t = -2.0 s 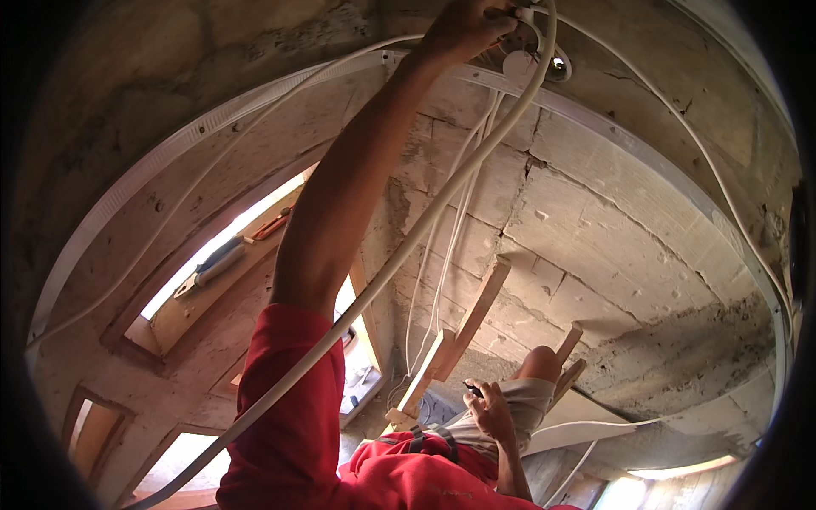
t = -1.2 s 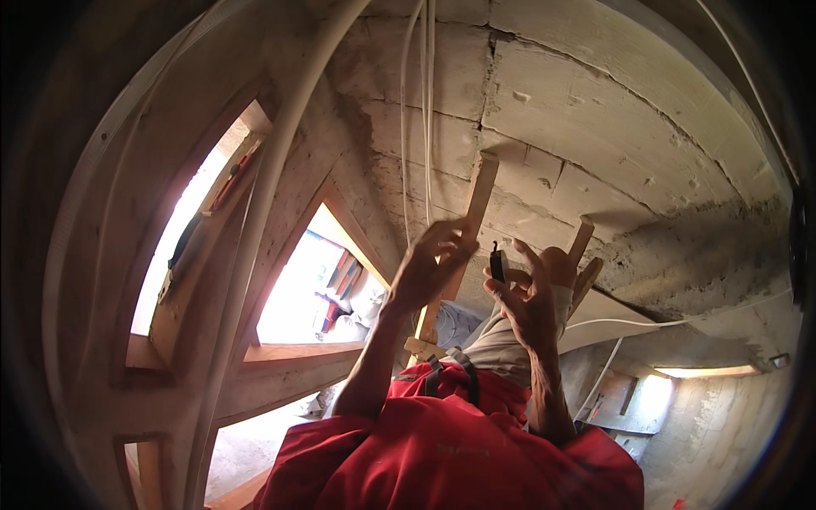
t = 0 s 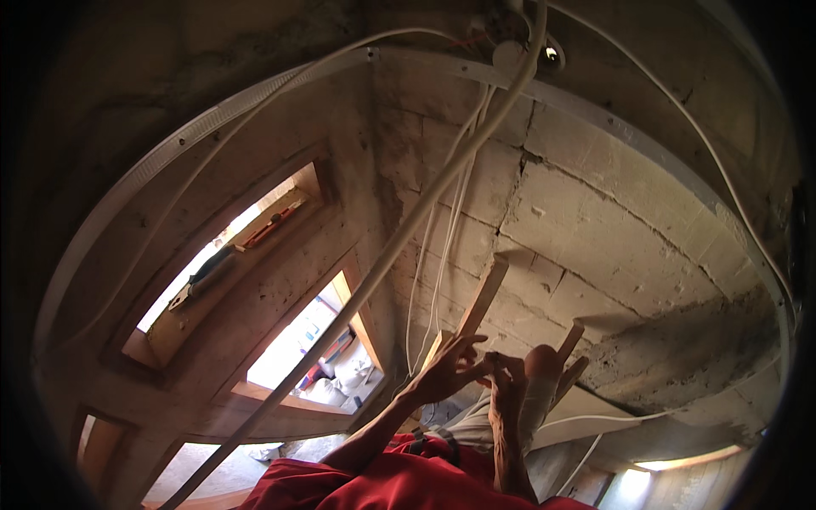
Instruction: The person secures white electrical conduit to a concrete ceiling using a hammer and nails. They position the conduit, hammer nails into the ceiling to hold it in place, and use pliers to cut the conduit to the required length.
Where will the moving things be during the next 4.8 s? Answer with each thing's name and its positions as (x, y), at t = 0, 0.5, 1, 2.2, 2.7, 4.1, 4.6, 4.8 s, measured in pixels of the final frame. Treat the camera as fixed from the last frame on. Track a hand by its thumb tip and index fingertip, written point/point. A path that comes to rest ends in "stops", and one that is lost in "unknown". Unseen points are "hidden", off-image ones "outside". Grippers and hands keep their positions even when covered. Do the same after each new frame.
roll of black electrical tape: (490, 374) (459, 388) (447, 398) hidden hidden hidden hidden hidden
left hand: (488, 368)/(484, 338) (448, 388)/(457, 381) (434, 399)/(438, 403) (442, 398)/(448, 393) (437, 405)/(443, 400) (438, 412)/(444, 406) stops
right hand: (489, 360)/(489, 356) (455, 388)/(458, 385) (444, 397)/(443, 396) (571, 421)/(576, 418) (561, 432)/(561, 426) (539, 440)/(543, 436) (542, 440)/(542, 435) (544, 438)/(549, 437)

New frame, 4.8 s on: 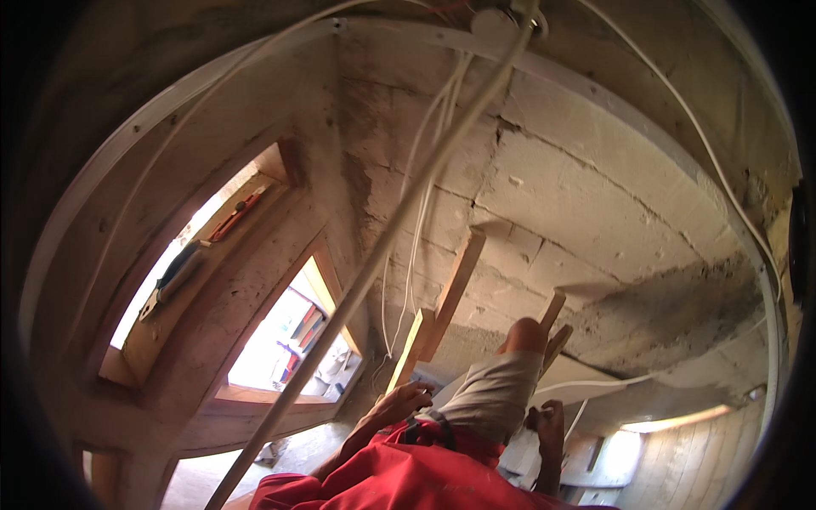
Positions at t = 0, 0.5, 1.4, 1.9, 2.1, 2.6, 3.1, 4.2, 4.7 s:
roll of black electrical tape: hidden (458, 385) (465, 361) (470, 368) (473, 369) (463, 347) (491, 348) (507, 362) (505, 362)
left hand: (426, 396)/(431, 386) (450, 370)/(470, 373) (448, 348)/(466, 344) (459, 361)/(463, 358) (450, 368)/(466, 357) (446, 353)/(452, 329) (445, 323)/(450, 318) outside outside
right hand: (534, 407)/(539, 405) (494, 382)/(509, 381) (484, 384)/(491, 373) (476, 364)/(477, 357) (482, 361)/(480, 358) (477, 364)/(495, 338) (483, 364)/(491, 348) (510, 374)/(502, 367) (509, 375)/(502, 356)

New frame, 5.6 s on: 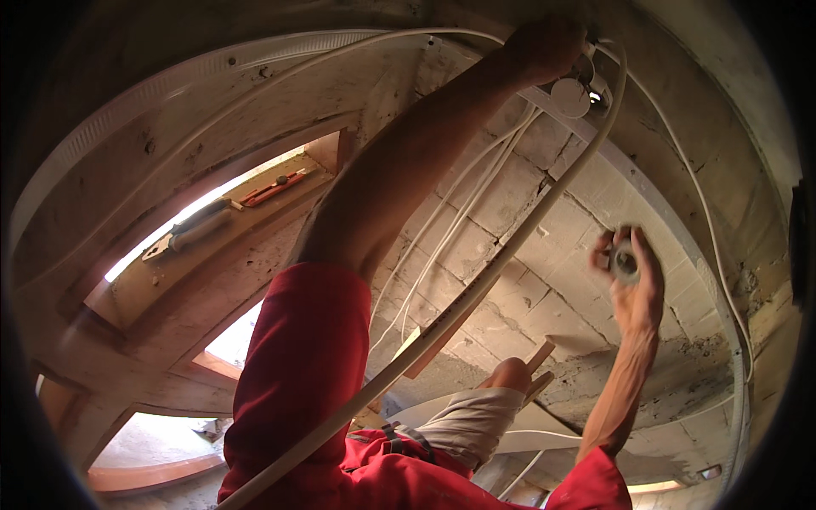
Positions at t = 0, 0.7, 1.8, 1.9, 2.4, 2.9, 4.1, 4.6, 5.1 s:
roll of black electrical tape: (625, 263) (599, 64) hidden hidden hidden hidden (577, 64) (563, 58) (562, 60)
left hand: (576, 52)/(570, 42) (582, 46)/(566, 44) (579, 43)/(567, 42) (578, 41)/(564, 39) (582, 44)/(579, 35) (572, 41)/(578, 33) (572, 52)/(568, 40) (557, 70)/(548, 53) (553, 46)/(546, 48)
right hand: (636, 232)/(615, 235) (573, 61)/(603, 61) (593, 63)/(599, 56) (593, 64)/(597, 58) (591, 64)/(591, 50) (596, 66)/(586, 52) (592, 66)/(582, 44) (593, 82)/(576, 59) (582, 71)/(571, 56)

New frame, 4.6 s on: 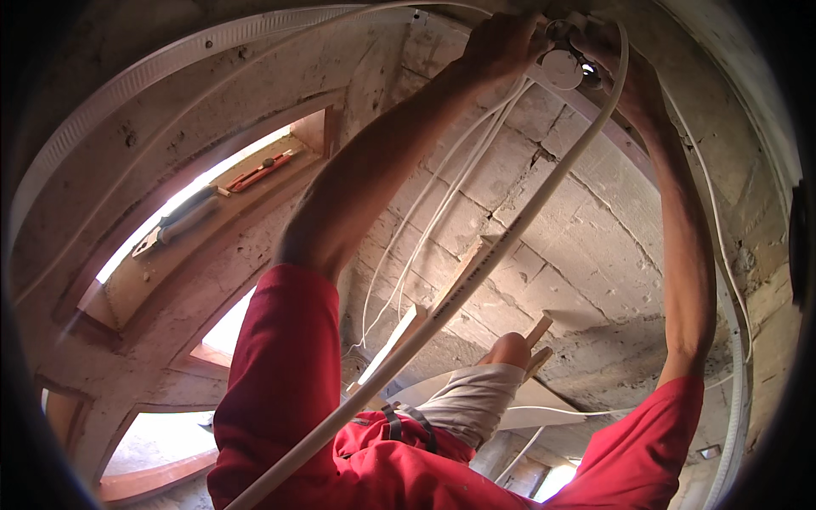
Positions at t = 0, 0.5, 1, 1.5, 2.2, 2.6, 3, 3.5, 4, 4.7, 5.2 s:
roll of black electrical tape: (558, 34) (558, 36) (562, 36) (566, 37) (567, 33) (574, 38) (572, 38) stops
left hand: (553, 46)/(543, 29) (548, 22)/(542, 25) (563, 53)/(553, 54) (555, 44)/(540, 36) (557, 33)/(542, 34) (548, 34)/(541, 33) (569, 32)/(547, 36) (569, 35)/(534, 30) (563, 41)/(536, 23) (556, 43)/(542, 36) (560, 32)/(552, 23)
right hand: (590, 59)/(572, 36) (578, 48)/(567, 32) (575, 47)/(565, 32) (587, 49)/(570, 36) (583, 45)/(558, 36) (580, 48)/(559, 37) (563, 49)/(546, 32) (591, 50)/(587, 46) (585, 43)/(583, 31) stops

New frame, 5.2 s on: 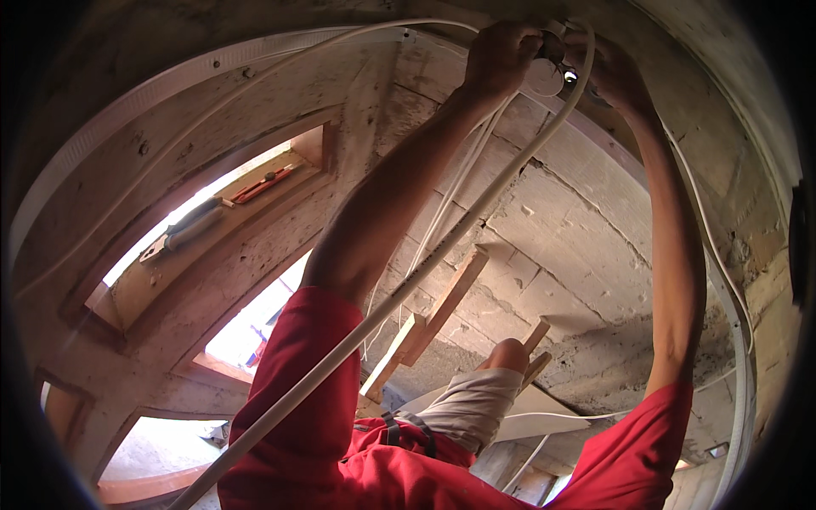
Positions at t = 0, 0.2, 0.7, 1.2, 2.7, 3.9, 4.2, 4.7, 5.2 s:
left hand: (541, 42)/(534, 33) (543, 37)/(539, 28) (561, 46)/(554, 32) (566, 47)/(560, 36) (563, 47)/(567, 23) (547, 26)/(543, 33) (536, 29)/(536, 20) (545, 25)/(542, 23) (549, 37)/(543, 30)
right hand: (571, 51)/(564, 40) (572, 57)/(573, 46) (567, 42)/(570, 36) (576, 48)/(573, 37) (608, 46)/(602, 24) (561, 43)/(560, 34) (560, 42)/(557, 30) (563, 40)/(558, 28) (558, 40)/(565, 39)

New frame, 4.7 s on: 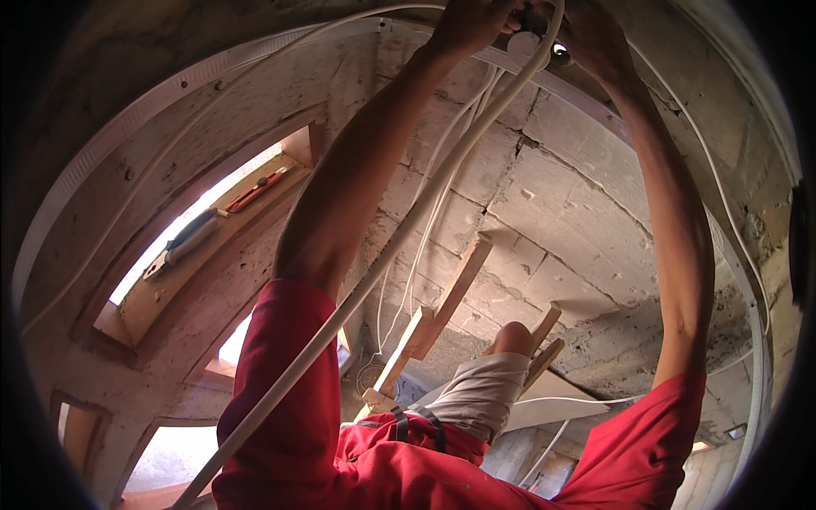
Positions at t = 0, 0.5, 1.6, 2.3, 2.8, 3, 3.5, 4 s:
left hand: outside (529, 9)/(523, 3) (540, 13)/(536, 6) (540, 10)/(533, 7) (531, 2)/outside (531, 2)/outside (543, 9)/outside (538, 8)/(525, 4)
right hand: (543, 10)/outside (539, 12)/(547, 10) (548, 4)/(549, 8) outside/(544, 0) (546, 13)/(545, 7) (548, 13)/(546, 4) (559, 14)/outside (552, 17)/(541, 3)

